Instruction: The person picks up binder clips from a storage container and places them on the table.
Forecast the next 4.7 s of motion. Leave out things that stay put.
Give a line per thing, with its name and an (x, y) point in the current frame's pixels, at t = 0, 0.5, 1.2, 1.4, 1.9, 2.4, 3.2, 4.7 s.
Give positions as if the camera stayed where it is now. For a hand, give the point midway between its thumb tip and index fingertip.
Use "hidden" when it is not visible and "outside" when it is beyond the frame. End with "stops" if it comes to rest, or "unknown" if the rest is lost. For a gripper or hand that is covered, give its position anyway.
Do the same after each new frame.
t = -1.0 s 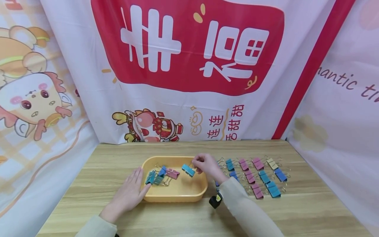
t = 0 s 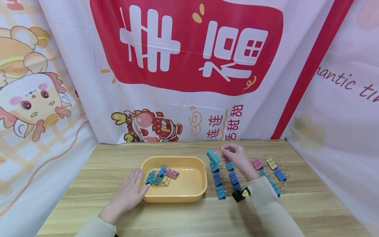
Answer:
teal binder clip: (214, 157) (235, 154) (266, 162) (273, 166) (288, 177) (290, 187) (291, 187) hidden
right hand: (217, 150) (241, 147) (271, 157) (278, 161) (292, 171) (293, 182) (294, 185) (243, 142)

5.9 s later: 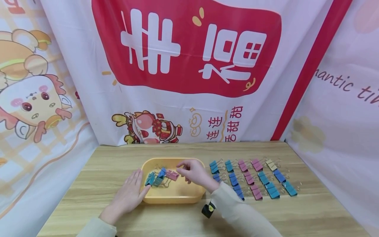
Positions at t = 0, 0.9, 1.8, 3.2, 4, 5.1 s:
teal binder clip: (158, 182) (158, 182) (158, 181) (157, 189) (158, 189) (192, 186)
right hand: (173, 169) (162, 184) (161, 186) (161, 188) (162, 186) (196, 182)

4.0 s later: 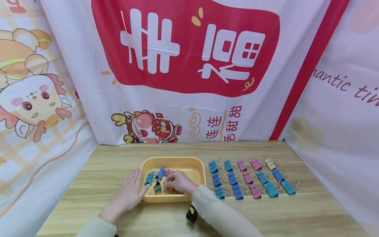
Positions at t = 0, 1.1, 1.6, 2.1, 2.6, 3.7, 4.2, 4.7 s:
teal binder clip: (158, 188) (191, 184) (215, 194) (224, 212) stops
right hand: (161, 185) (195, 181) (218, 190) (227, 207) (226, 206) (228, 193) (221, 189) (210, 190)

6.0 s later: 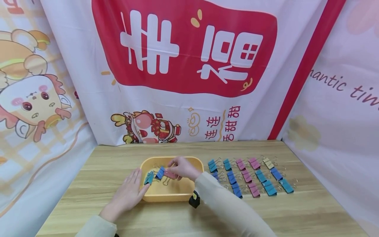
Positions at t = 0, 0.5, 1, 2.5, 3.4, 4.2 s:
pink binder clip: (171, 174) hidden hidden (191, 174) (219, 181) (242, 201)
right hand: (164, 169) (161, 173) (164, 175) (192, 164) (224, 174) (247, 194)

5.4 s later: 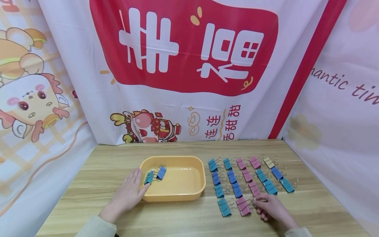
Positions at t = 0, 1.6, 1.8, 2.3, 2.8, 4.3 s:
right hand: (248, 202) (225, 154) (209, 147) (180, 140) (159, 153) (150, 178)

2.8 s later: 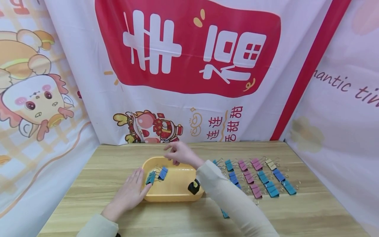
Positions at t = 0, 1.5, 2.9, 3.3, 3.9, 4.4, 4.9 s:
teal binder clip: (151, 178) (152, 179) (171, 180) (179, 179) (194, 178) (220, 178) (246, 187)
right hand: (161, 153) (152, 178) (175, 173) (184, 171) (199, 169) (225, 171) (251, 178)

